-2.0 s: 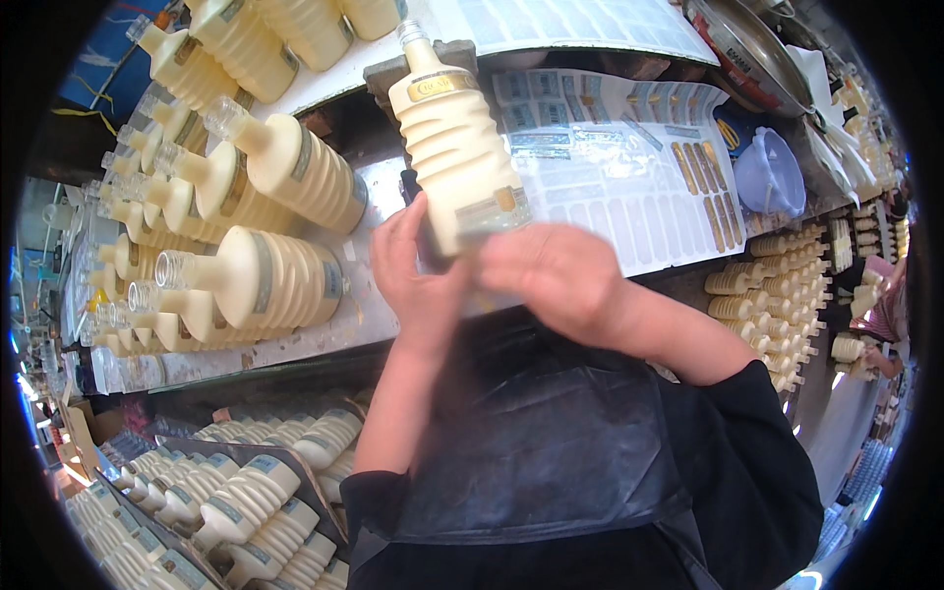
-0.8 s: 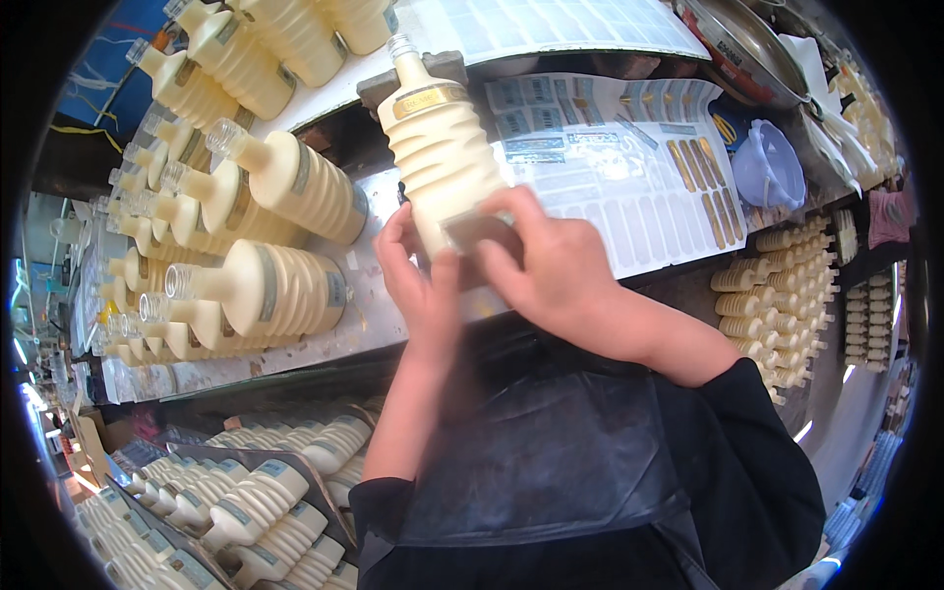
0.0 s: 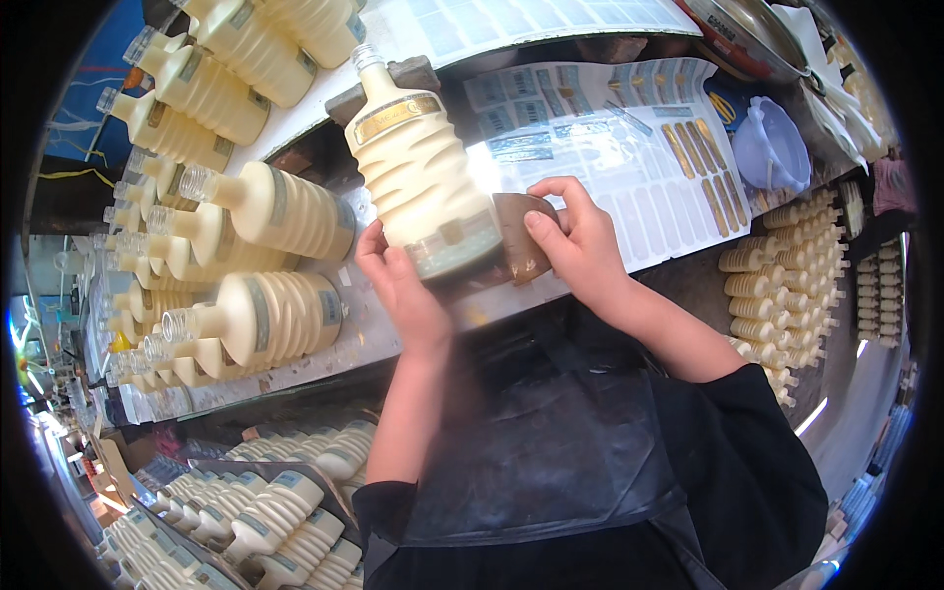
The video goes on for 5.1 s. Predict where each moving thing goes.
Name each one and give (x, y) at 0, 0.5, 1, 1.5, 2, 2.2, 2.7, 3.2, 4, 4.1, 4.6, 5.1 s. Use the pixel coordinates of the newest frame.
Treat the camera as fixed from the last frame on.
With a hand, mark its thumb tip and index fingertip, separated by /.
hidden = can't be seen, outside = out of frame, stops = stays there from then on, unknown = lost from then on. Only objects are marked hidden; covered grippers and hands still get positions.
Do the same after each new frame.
cream ribbed bottle with gold and blue labels: (420, 177) (422, 179) (422, 172) (414, 187) (417, 239) (420, 257) (356, 313) (343, 64) outside outside outside outside
brown flat scraper card: (522, 233) (524, 236) (502, 259) (486, 253) (494, 290) (564, 215) (585, 232) (651, 220) (806, 265) (811, 294) hidden hidden
cream ribbed bottle: hidden hidden hidden hidden hidden hidden hidden hidden (706, 401) (706, 401) (706, 401) (693, 415)
left hand: (396, 246)/(378, 219) (392, 247)/(382, 220) (393, 236)/(371, 210) (329, 116)/(355, 108) (354, 214)/(341, 199) (366, 249)/(331, 242) (311, 307)/(272, 306) outside outside outside outside outside
right hand: (528, 221)/(529, 200) (530, 220)/(530, 199) (501, 236)/(498, 216) (506, 262)/(499, 241) (507, 295)/(481, 266) (580, 201)/(552, 167) (594, 215)/(563, 201) (662, 207)/(639, 191) (823, 257)/(814, 244) (825, 283)/(818, 274) (720, 402)/(720, 414) (692, 421)/(697, 431)

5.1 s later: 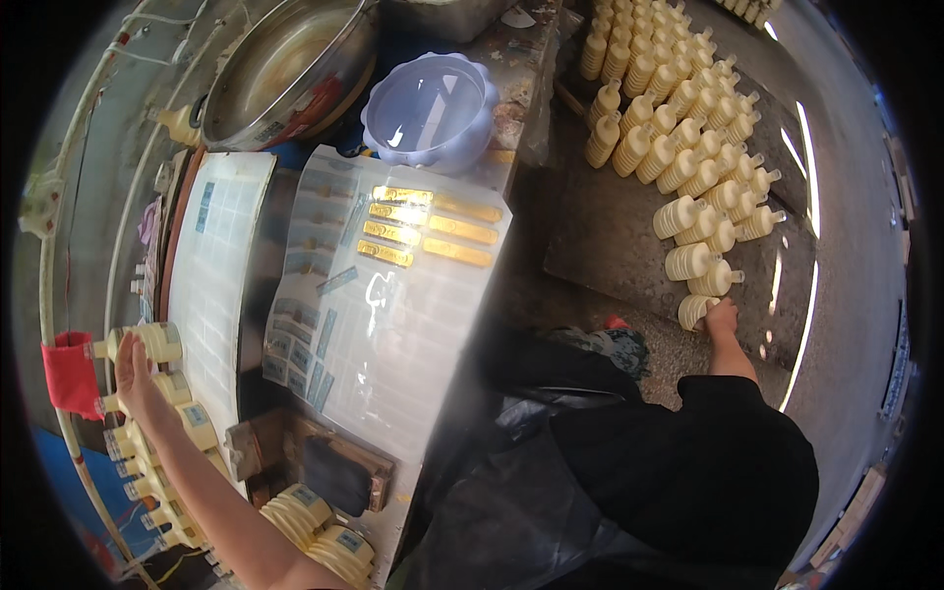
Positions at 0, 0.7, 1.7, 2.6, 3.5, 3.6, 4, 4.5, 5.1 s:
brown flat scraper card: hidden hidden (345, 451) (442, 307) (538, 309) (532, 318) (504, 362) (458, 428) (318, 466)
cream ribbed bottle: (698, 313) (661, 315) (305, 460) (303, 467) (304, 465) (296, 474) stops
gold label strip: (457, 252) (457, 252) (457, 252) hidden (466, 236) (471, 242) (468, 266) (373, 416) (259, 488)
blue label strip: (338, 280) (338, 280) (338, 280) (345, 278) (387, 320) stops
left hand: (136, 343)/(131, 330) (251, 360)/(237, 334) (295, 470)/(283, 453) (312, 484)/(276, 480) (304, 492)/(271, 496) (302, 499)/(265, 505) (362, 452)/(344, 439) (389, 417)/(363, 410) (262, 491)/(263, 490)
right hand: (710, 302)/(725, 302) (675, 294)/(682, 287) (290, 465)/(296, 437) (400, 274)/(385, 257) (509, 265)/(483, 245) (516, 271)/(490, 253) (512, 270)/(496, 265) (390, 411)/(391, 406) (268, 464)/(282, 461)

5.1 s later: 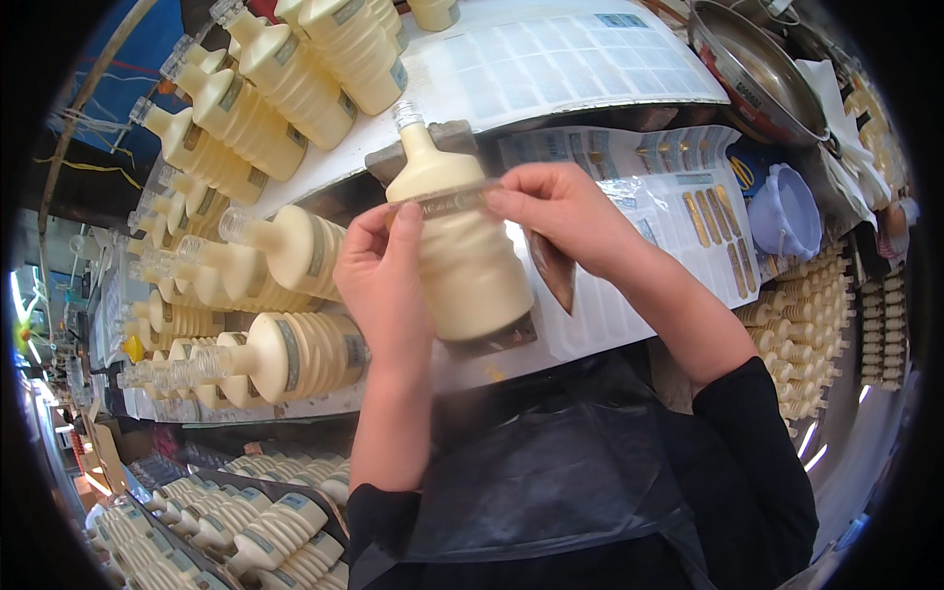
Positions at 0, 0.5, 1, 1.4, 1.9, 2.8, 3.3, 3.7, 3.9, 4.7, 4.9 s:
brown flat scraper card: (553, 268) (523, 248) (533, 233) (522, 251) (529, 236) (522, 216) (523, 226) (524, 233) (526, 229) (527, 238) (525, 237)
gold label strip: (447, 202) (425, 150) (450, 136) (442, 138) (449, 131) (444, 138) (431, 141) (415, 157) (407, 160) stops
left hand: (409, 207)/(405, 206) (396, 195)/(389, 193) (422, 187)/(400, 177) (425, 187)/(403, 180) (422, 187)/(401, 180) (423, 185)/(403, 178) (382, 184)/(399, 173) (391, 190)/(410, 177) (396, 190)/(409, 179) (398, 192)/(417, 177) (390, 192)/(416, 177)
right hand: (489, 199)/(496, 216) (476, 182)/(488, 191) (479, 169)/(478, 165) (461, 186)/(464, 173) (470, 167)/(462, 165) (498, 147)/(480, 156) (492, 186)/(478, 165) (472, 162)/(462, 171) (471, 164)/(461, 174) stops

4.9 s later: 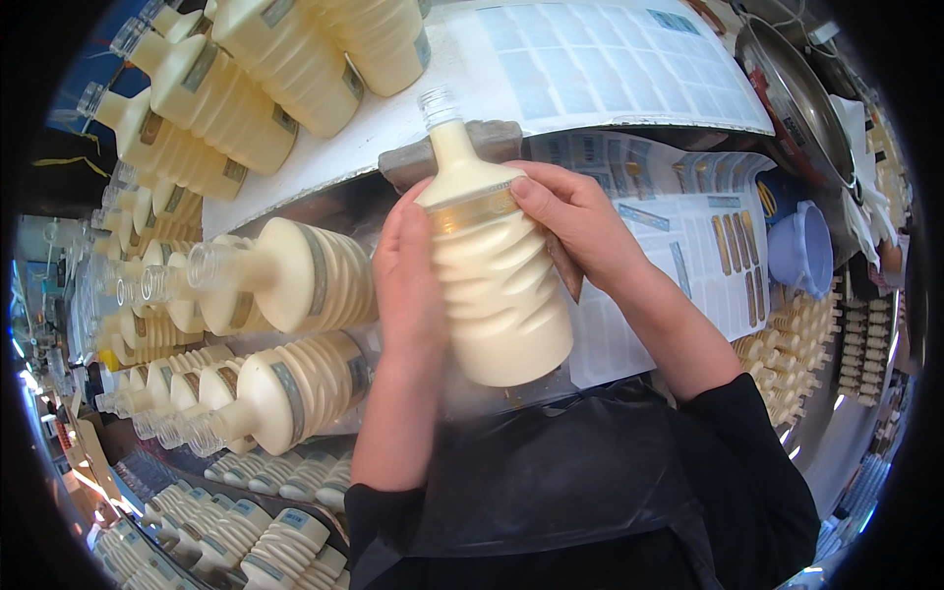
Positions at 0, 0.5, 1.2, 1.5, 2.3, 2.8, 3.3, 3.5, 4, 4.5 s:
brown flat scraper card: (565, 265) (489, 193) (462, 213) (448, 195) (413, 153) (466, 142) (497, 142) (420, 136) (513, 137) (544, 133)
cream ribbed bottle: (494, 268) (494, 274) (496, 273) (497, 249) (500, 287) (496, 276) (491, 267) (493, 278) (496, 268) (485, 265)
gold label strip: (474, 208) (483, 201) (495, 192) (500, 197) hidden hidden (462, 212) (463, 209) stops
left hand: (407, 200)/(436, 179) (401, 197)/(436, 179) (404, 204)/(436, 178) (394, 211)/(439, 177) (409, 206)/(435, 178) (449, 204)/(433, 185) (403, 209)/(437, 184) (405, 208)/(438, 180) (411, 206)/(436, 183) (406, 236)/(421, 204)
right hand: (514, 181)/(492, 176) (514, 192)/(513, 149) (502, 273)/(477, 254) (469, 296)/(439, 276) (444, 164)/(435, 127) (499, 140)/(494, 101) (517, 133)/(512, 100) (435, 160)/(435, 133) (532, 145)/(527, 111) (564, 133)/(565, 92)

